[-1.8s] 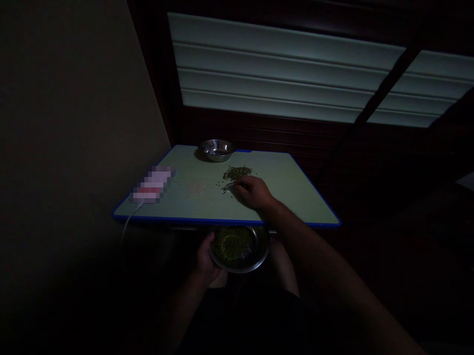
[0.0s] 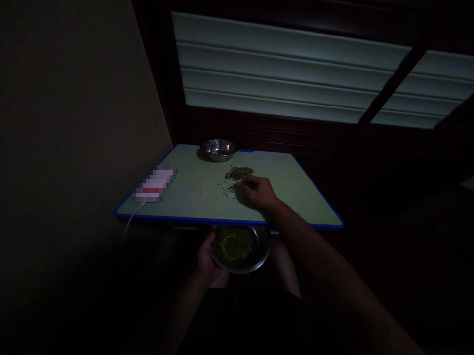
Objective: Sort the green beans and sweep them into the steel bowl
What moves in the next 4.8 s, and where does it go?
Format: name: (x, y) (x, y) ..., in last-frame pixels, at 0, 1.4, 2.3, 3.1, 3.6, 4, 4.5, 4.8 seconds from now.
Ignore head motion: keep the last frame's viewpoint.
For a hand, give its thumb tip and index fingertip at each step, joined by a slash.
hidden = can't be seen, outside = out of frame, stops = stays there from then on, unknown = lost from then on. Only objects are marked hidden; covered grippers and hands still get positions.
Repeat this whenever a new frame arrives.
clear plastic spoon: (237, 183) (232, 187) (230, 199) (231, 203) (228, 210) (241, 181) (251, 180) (252, 184)
right hand: (243, 186)/(241, 188) (237, 188)/(235, 189) (236, 198)/(234, 198) (239, 205)/(241, 206) (237, 214)/(238, 214) (246, 184)/(248, 185) (258, 182)/(255, 181) (258, 184)/(256, 184)

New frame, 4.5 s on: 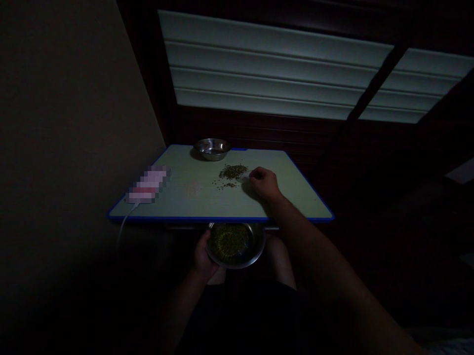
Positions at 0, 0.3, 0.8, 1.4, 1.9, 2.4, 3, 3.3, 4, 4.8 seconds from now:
clear plastic spoon: (244, 177) (246, 182) (247, 182) (242, 182) (241, 183) (241, 183) (239, 185) (237, 188) (237, 191) (228, 206)
right hand: (251, 179)/(249, 179) (251, 181)/(249, 182) (253, 181)/(251, 183) (247, 184)/(247, 185) (247, 184)/(247, 186) (248, 184)/(247, 187) (245, 185)/(245, 187) (244, 189)/(245, 190) (242, 195)/(244, 198) (236, 204)/(235, 205)

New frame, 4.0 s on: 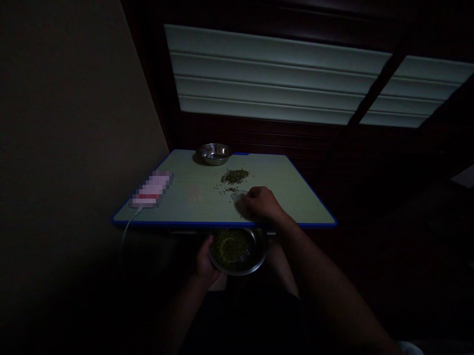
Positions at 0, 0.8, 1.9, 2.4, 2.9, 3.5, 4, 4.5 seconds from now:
clear plastic spoon: (239, 195) (230, 210) (244, 181) (239, 185) (243, 186) (243, 186) (242, 188) (241, 189)
right hand: (244, 200)/(246, 202) (238, 209)/(237, 210) (250, 184)/(248, 184) (247, 187)/(245, 188) (250, 186)/(249, 188) (250, 187)/(250, 189) (250, 189)/(249, 191) (247, 190)/(247, 192)

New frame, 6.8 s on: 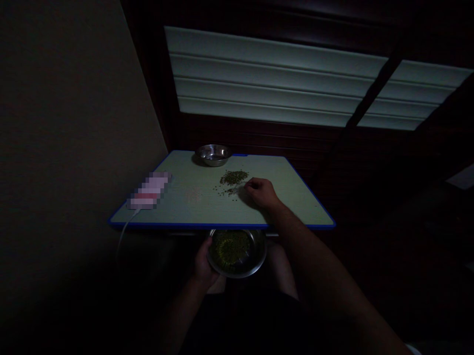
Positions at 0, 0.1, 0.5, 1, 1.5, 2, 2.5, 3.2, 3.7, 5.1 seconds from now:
clear plastic spoon: (241, 187) (241, 186) (241, 189) (234, 196) (229, 213) (226, 211) (241, 186) (237, 190) (233, 189) (235, 193)
right hand: (247, 188)/(245, 190) (247, 188)/(245, 190) (247, 189)/(247, 192) (241, 198)/(242, 199) (239, 216)/(240, 216) (236, 214)/(237, 213) (249, 187)/(246, 187) (242, 190)/(241, 191) (241, 192)/(239, 192) (243, 195)/(244, 196)

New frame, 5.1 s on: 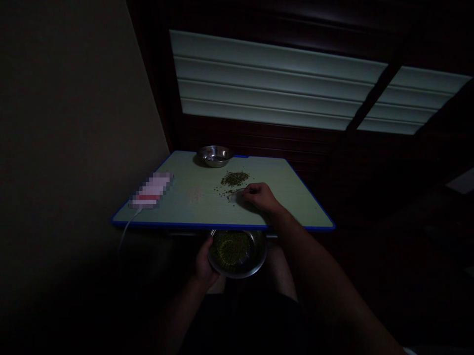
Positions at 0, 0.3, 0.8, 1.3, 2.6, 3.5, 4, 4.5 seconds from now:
clear plastic spoon: (236, 194) (236, 194) (234, 192) (235, 193) (232, 195) (226, 214) (230, 201) (239, 184)
right hand: (244, 196)/(244, 198) (243, 194)/(244, 197) (239, 193)/(239, 195) (240, 194)/(241, 196) (238, 197)/(238, 198) (236, 216)/(237, 217) (237, 203)/(238, 205) (245, 188)/(242, 187)

